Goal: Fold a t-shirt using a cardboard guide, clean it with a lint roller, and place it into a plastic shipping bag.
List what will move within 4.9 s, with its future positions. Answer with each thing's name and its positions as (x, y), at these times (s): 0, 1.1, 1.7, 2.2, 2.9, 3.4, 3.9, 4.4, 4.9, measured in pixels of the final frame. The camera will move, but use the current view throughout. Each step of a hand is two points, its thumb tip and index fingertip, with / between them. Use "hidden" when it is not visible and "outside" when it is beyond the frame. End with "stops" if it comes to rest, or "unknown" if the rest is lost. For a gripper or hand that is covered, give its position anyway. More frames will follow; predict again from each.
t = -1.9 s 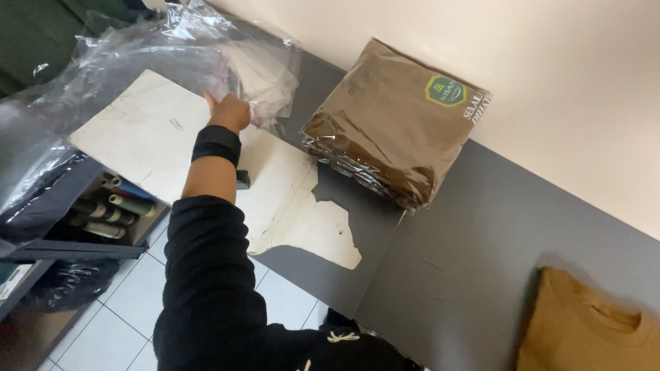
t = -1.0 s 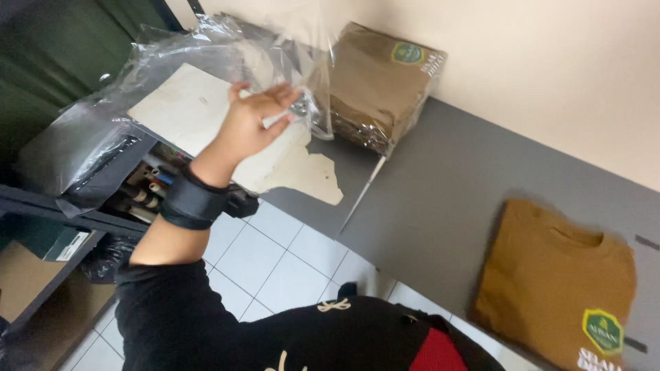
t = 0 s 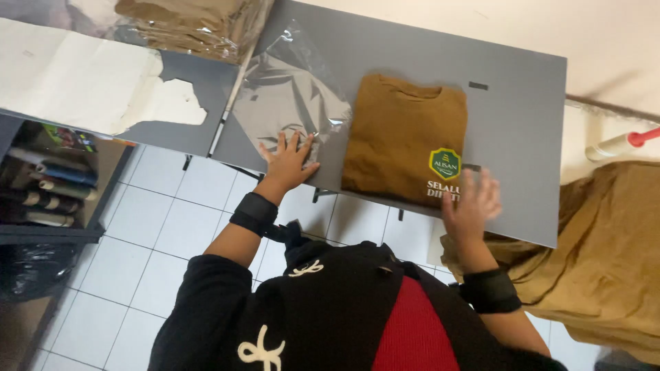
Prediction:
clear plastic bag: (289, 101) (335, 85) (349, 81) (334, 90) stops
folded brown t-shirt with green logo: (406, 139) (476, 178) (485, 181) (489, 171) (525, 233) (522, 201) (542, 212) (526, 209) (493, 204)
left hand: (317, 166)/(311, 136) (316, 169)/(320, 148) (315, 159)/(317, 150) (332, 177)/(343, 175) (424, 225)/(446, 235) (463, 162)/(457, 161) (473, 176)/(496, 152) (458, 219)/(492, 185) (444, 219)/(455, 171)
right hand: (446, 194)/(467, 171) (494, 274)/(515, 222) (492, 269)/(503, 235) (505, 243)/(502, 214) (525, 269)/(521, 256) (554, 212)/(554, 226) (518, 221)/(529, 195) (499, 225)/(512, 197) (489, 239)/(511, 199)

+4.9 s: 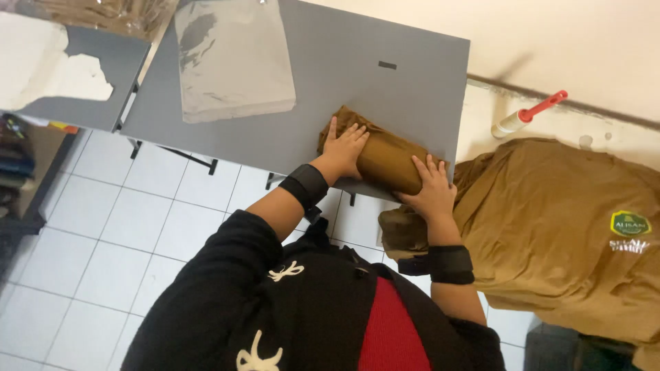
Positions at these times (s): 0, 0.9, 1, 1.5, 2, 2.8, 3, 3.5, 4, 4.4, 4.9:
clear plastic bag: (235, 60) (235, 60) (254, 48) (241, 56) (235, 62) (266, 82) (279, 113) (273, 111) (275, 109) (276, 94) (266, 99)
folded brown t-shirt with green logo: (384, 157) (352, 124) stops
left hand: (358, 180)/(366, 132) (219, 125)/(214, 101) (225, 119)/(221, 108) (225, 112)/(218, 107) (197, 96)/(191, 88) (176, 100)/(168, 70) (185, 112)/(184, 90) (183, 102)/(183, 76) (175, 98)/(183, 73) (191, 104)/(197, 86) (197, 98)/(185, 59)
right hand: (396, 196)/(414, 156) (357, 177)/(358, 155) (344, 163)/(339, 146) (253, 145)/(247, 120) (253, 129)/(250, 123) (272, 142)/(251, 109) (288, 158)/(274, 126) (270, 147)/(285, 101) (273, 125)/(283, 97) (264, 163)/(249, 121) (258, 137)/(259, 103)

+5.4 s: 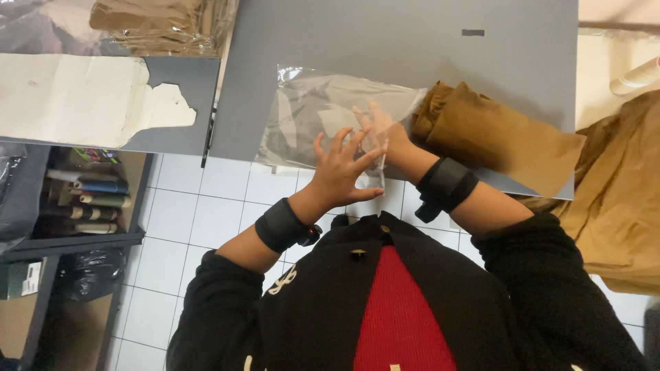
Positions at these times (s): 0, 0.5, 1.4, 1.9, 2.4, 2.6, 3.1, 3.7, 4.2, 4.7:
clear plastic bag: (335, 122) (354, 97) (358, 101) (353, 95) (343, 86) (342, 89) (350, 78) (363, 67) (396, 60) (409, 63)
folded brown t-shirt with green logo: (497, 137) (497, 137) (498, 139) (526, 109) (475, 129) (435, 147) (410, 142) (393, 108) (401, 101) (402, 115)
left hand: (385, 188)/(386, 152) (393, 195)/(393, 153) (356, 142)/(366, 130) (354, 133)/(366, 110) (370, 126)/(384, 103) (365, 125)/(383, 94) (379, 126)/(400, 93) (414, 122)/(425, 98) (384, 138)/(393, 108) (391, 132)/(376, 126)
right hand: (362, 143)/(355, 107) (369, 130)/(403, 90) (500, 139)/(505, 110) (518, 125)/(527, 109) (478, 149)/(493, 124) (442, 161)/(455, 137) (419, 141)/(430, 130) (395, 111)/(398, 95) (408, 87)/(419, 69) (416, 96)/(431, 83)

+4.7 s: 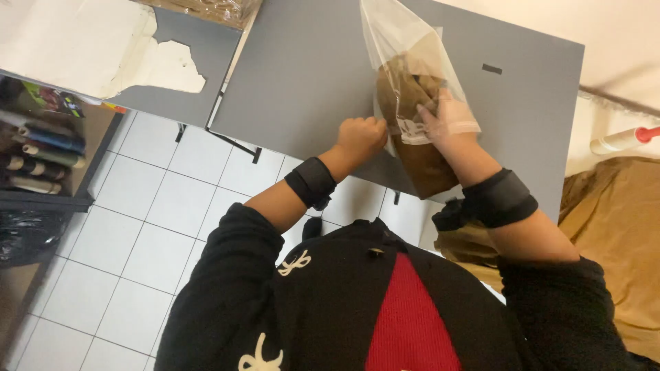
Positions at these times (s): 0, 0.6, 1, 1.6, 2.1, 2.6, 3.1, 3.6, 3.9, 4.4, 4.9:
clear plastic bag: (418, 74) (412, 101) (413, 108) (412, 105) (401, 103) (401, 119) (387, 112) (396, 116) (397, 113) (409, 115) (408, 116)
folded brown t-shirt with green logo: (418, 122) (417, 126) (420, 125) (426, 121) (418, 124) (412, 130) (412, 127) (408, 131) (415, 129) (419, 132) (421, 128)
left hand: (389, 139)/(375, 131) (346, 157)/(342, 149) (342, 146)/(339, 120) (355, 123)/(368, 117) (347, 139)/(357, 133) (324, 99)/(311, 84) (321, 96)/(314, 91) (318, 96)/(311, 81) (343, 147)/(352, 136) (352, 140)/(370, 129) (405, 179)/(420, 172)
right hand: (420, 107)/(435, 98) (436, 125)/(429, 109) (406, 147)/(404, 131) (407, 125)/(416, 107) (399, 129)/(400, 110) (380, 163)/(363, 152) (372, 157)/(345, 128) (393, 169)/(374, 154) (388, 181)/(371, 169) (443, 170)/(450, 142) (430, 189)/(420, 161)

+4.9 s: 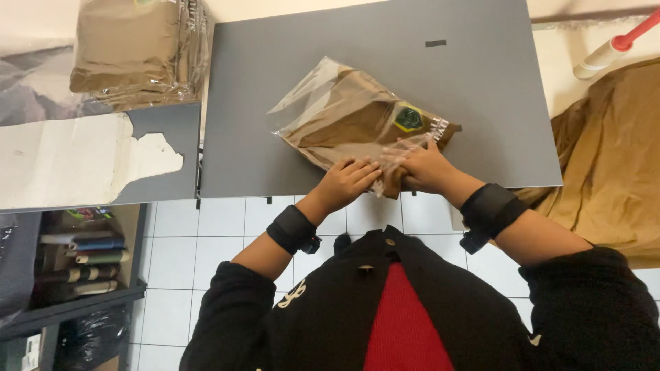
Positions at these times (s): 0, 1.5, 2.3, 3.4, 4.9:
clear plastic bag: (353, 124) (365, 163) (367, 159) (345, 144) (325, 126)
folded brown t-shirt with green logo: (369, 130) (375, 165) (379, 165) (361, 152) (339, 146)
left hand: (368, 183)/(379, 172) (331, 108)/(333, 103) (368, 121)/(374, 106) (278, 147)/(269, 155) (320, 179)/(329, 174)
right hand: (404, 182)/(385, 159) (431, 193)/(400, 181) (442, 173)/(410, 163) (428, 163)/(425, 131) (416, 163)/(416, 147)

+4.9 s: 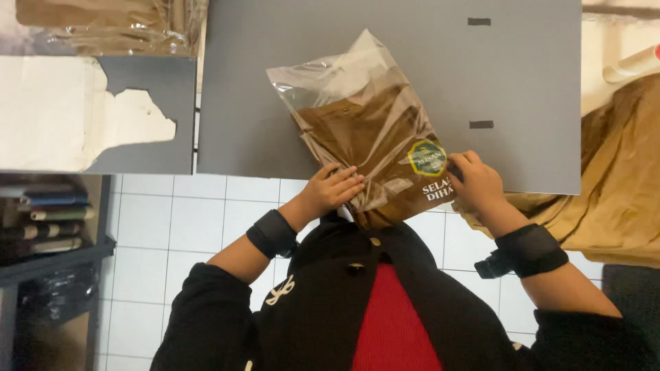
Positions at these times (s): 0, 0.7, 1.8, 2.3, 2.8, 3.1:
clear plastic bag: (361, 129) (394, 121) (437, 97) (379, 116) (382, 132) (387, 147)
folded brown t-shirt with green logo: (373, 153) (416, 107) (433, 98) (379, 116) (382, 130) (386, 143)
left hand: (351, 188)/(361, 184) (348, 111)/(343, 94) (375, 149)/(356, 149) (340, 190)/(328, 195) (348, 197)/(340, 202) (349, 222)/(346, 214)
right hand: (448, 177)/(450, 159) (520, 96)/(509, 95) (579, 68)/(576, 77) (487, 160)/(488, 153) (450, 178)/(454, 164) (458, 194)/(462, 182)

